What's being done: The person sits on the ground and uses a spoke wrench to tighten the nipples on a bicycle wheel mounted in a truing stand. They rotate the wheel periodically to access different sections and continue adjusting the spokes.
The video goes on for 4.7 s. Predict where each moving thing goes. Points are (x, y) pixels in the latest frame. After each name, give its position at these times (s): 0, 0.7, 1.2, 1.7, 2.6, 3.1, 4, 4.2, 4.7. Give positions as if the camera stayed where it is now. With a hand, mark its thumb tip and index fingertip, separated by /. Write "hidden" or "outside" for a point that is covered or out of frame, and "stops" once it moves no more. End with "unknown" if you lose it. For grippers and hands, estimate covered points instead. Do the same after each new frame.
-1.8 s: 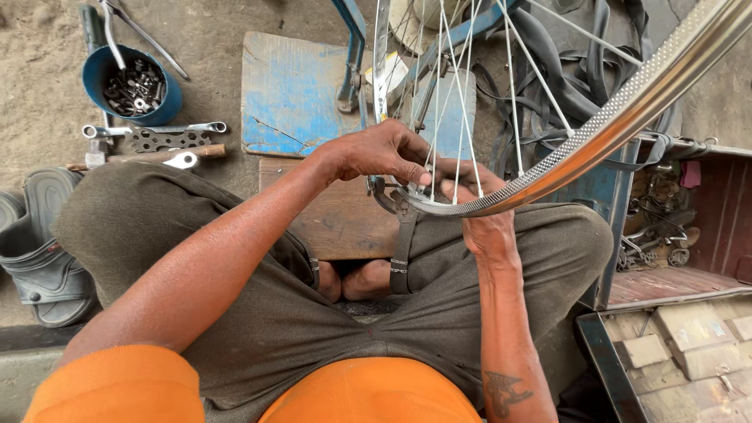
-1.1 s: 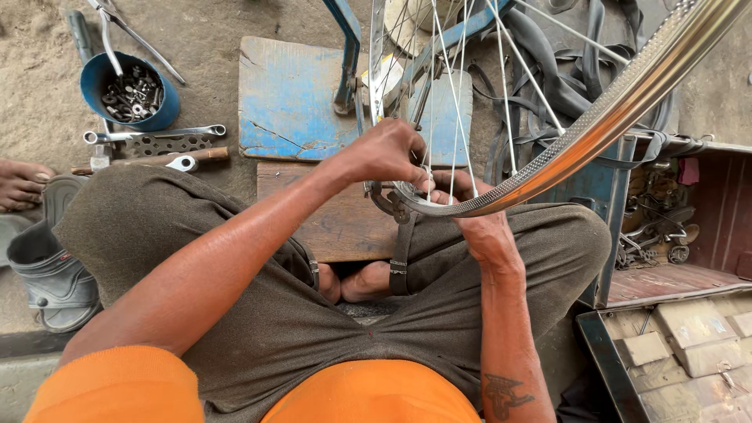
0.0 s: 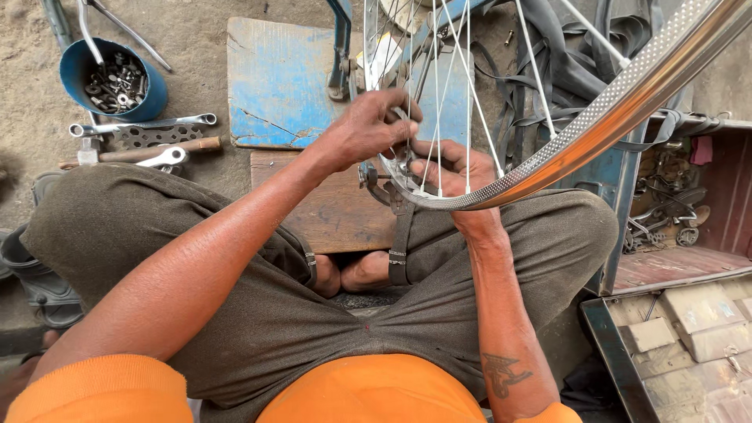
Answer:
silver spoked bicycle wheel: (499, 71) (495, 73) (495, 69) (492, 65) (495, 62) (497, 56) (497, 54) (499, 55) (492, 60)
small metal spoke wrench: (405, 156) (409, 169) (417, 146) (410, 168) (413, 174) (414, 177) (411, 175) stops
left hand: (412, 125)/(416, 120) (416, 165)/(397, 157) (422, 125)/(416, 100) (419, 107)/(424, 111) (428, 157)/(398, 152) (411, 170)/(428, 155) (424, 161)/(397, 154) (421, 155)/(397, 155) (416, 152)/(404, 159)
right hand: (416, 165)/(415, 146) (416, 179)/(416, 157) (425, 152)/(430, 136) (418, 166)/(420, 152) (419, 166)/(411, 151) (430, 171)/(414, 146) (415, 171)/(415, 147) (413, 163)/(414, 145) (409, 161)/(406, 142)

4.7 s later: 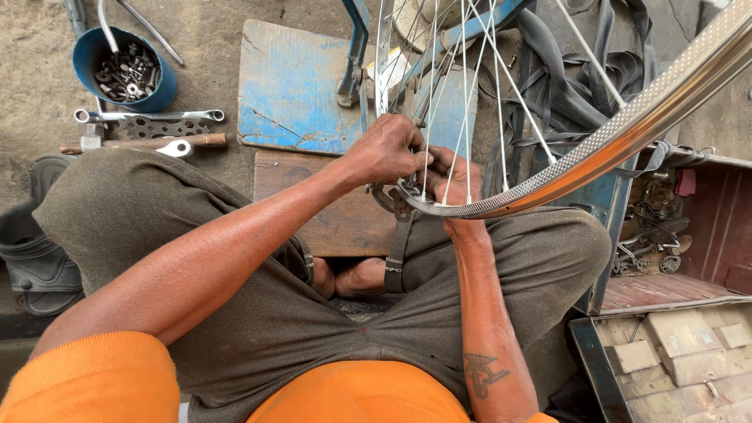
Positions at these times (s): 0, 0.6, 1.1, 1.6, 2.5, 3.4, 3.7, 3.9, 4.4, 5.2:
silver spoked bicycle wheel: (508, 76) (504, 73) (510, 75) (513, 75) (511, 78) (512, 74) (513, 69) (519, 60) (529, 26) outside
small metal spoke wrench: (418, 176) (465, 197) (417, 162) (420, 179) (431, 173) (419, 173) (418, 173) (418, 173) (417, 174) hidden
left hand: (426, 159)/(413, 164) (441, 112)/(436, 124) (434, 127)/(431, 124) (420, 177)/(420, 169) (446, 158)/(432, 130) (415, 177)/(412, 168) (423, 164)/(405, 156) (431, 159)/(423, 155) (431, 162)/(419, 158) (401, 200)/(421, 177)
right hand: (419, 167)/(417, 149) (469, 199)/(476, 183) (423, 166)/(426, 149) (437, 171)/(436, 156) (448, 168)/(456, 146) (433, 170)/(433, 154) (428, 174)/(424, 155) (439, 171)/(426, 161) (433, 176)/(421, 161) (435, 156)/(430, 154)

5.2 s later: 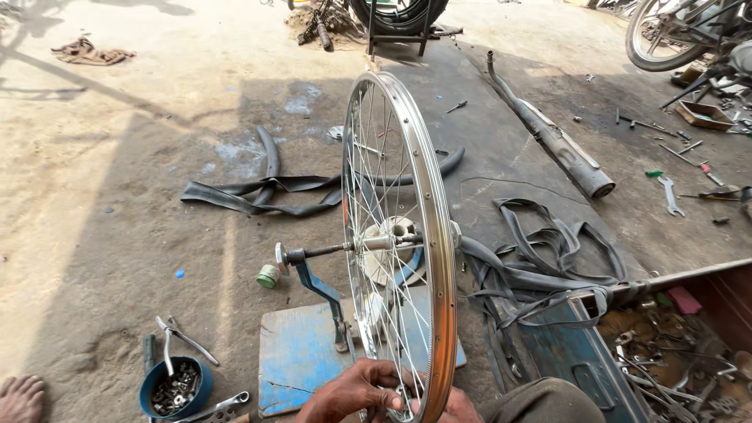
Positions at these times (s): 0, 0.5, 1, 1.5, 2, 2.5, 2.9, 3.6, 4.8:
silver spoked bicycle wheel: (399, 243) (438, 239) (446, 239) (437, 233) (443, 236) (449, 249) (461, 258) (461, 261) (464, 269)
left hand: (400, 406)/(419, 384) (418, 377)/(429, 374) (424, 384)/(438, 373) (423, 389)/(431, 373) (425, 395)/(432, 375) (428, 381)/(414, 370) (434, 376)/(417, 373) (433, 364)/(421, 374) (433, 378)/(423, 375)
right hand: (429, 363)/(428, 362) (414, 368)/(412, 358) unknown

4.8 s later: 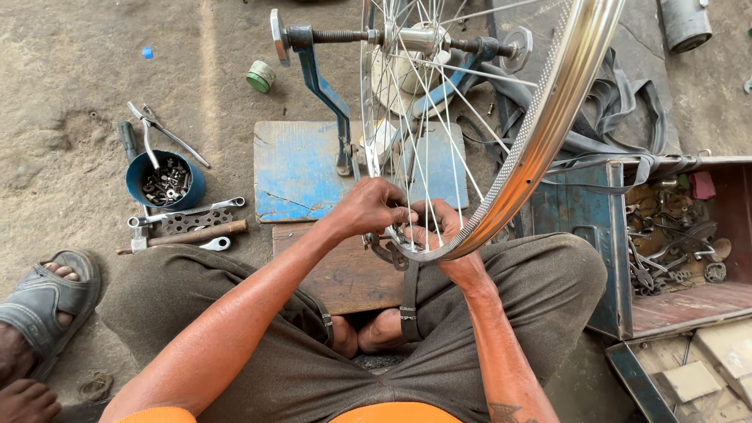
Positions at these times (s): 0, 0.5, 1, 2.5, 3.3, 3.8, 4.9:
silver spoked bicycle wheel: (464, 94) (462, 99) (460, 103) (468, 107) (463, 112) (464, 109) (470, 123)
left hand: (414, 218)/(403, 214) (408, 212)/(396, 211) (396, 172)/(387, 178) (401, 218)/(406, 200) (399, 218)/(390, 212) (405, 176)/(406, 170) (400, 208)/(403, 206)
right hand: (407, 231)/(412, 215) (407, 223)/(407, 203) (412, 230)/(412, 216) (413, 226)/(410, 217) (397, 226)/(399, 208) (419, 217)/(417, 200) (402, 224)/(405, 214)

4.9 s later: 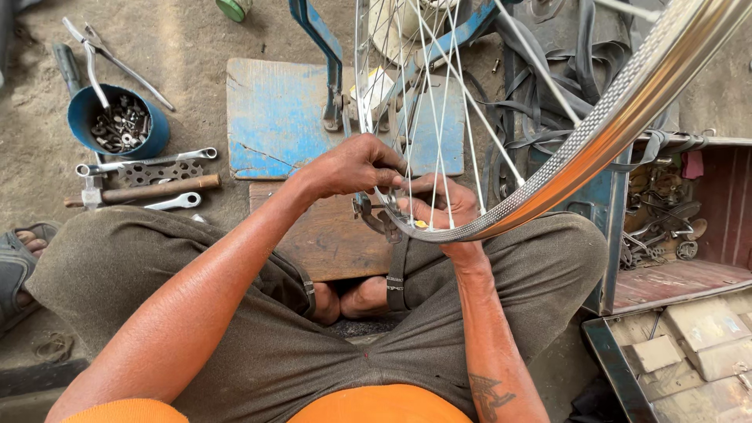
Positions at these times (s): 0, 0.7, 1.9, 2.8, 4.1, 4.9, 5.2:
silver spoked bicycle wheel: (491, 88) (486, 91) (485, 59) (477, 81) (475, 86) (466, 92) (475, 92)
small metal spoke wrench: (392, 200) (399, 194) (398, 201) (391, 189) (397, 192) (409, 192) (399, 184)
left hand: (401, 181)/(404, 178) (403, 181)/(404, 175) (411, 173)/(387, 182) (400, 171)/(398, 165) (414, 175)/(393, 152) (419, 172)/(417, 143) (410, 157)/(413, 147)
right hand: (405, 201)/(408, 190) (409, 192)/(409, 178) (410, 198)/(407, 173) (398, 194)/(401, 176) (406, 199)/(412, 175) (421, 184)/(427, 169) (404, 195)/(409, 181)

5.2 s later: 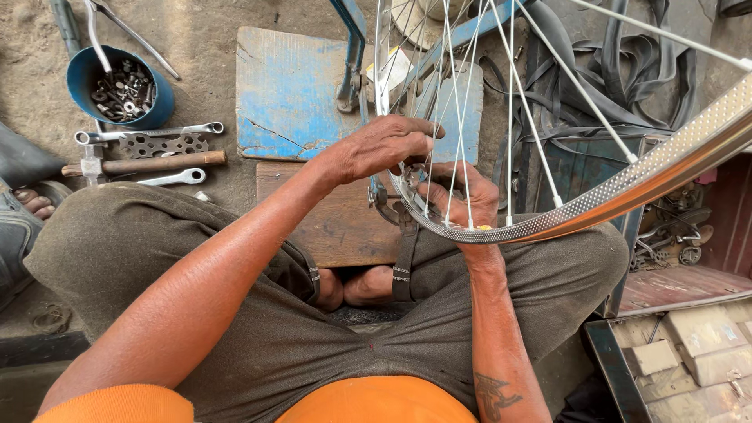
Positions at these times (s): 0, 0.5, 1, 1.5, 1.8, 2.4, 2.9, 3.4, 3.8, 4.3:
silver spoked bicycle wheel: (523, 92) (513, 102) (512, 111) (506, 102) (514, 90) outside outside outside outside outside
small metal spoke wrench: (417, 177) (437, 194) (426, 197) hidden hidden hidden hidden (512, 179) hidden hidden
left hand: (432, 150)/(433, 139) (419, 193)/(426, 172) (424, 186)/(409, 169) (432, 189)/(418, 153) (427, 186)/(418, 153) (433, 164)/(428, 145) (446, 59)/(449, 38) unknown
right hand: (422, 190)/(428, 175) (452, 178)/(454, 168) (432, 191)/(428, 167) (421, 191)/(432, 146) (426, 188)/(435, 148) (441, 171)/(439, 143) (442, 194)/(441, 183) (530, 172)/(523, 149) (565, 175)/(552, 159) (573, 167)/(549, 142)

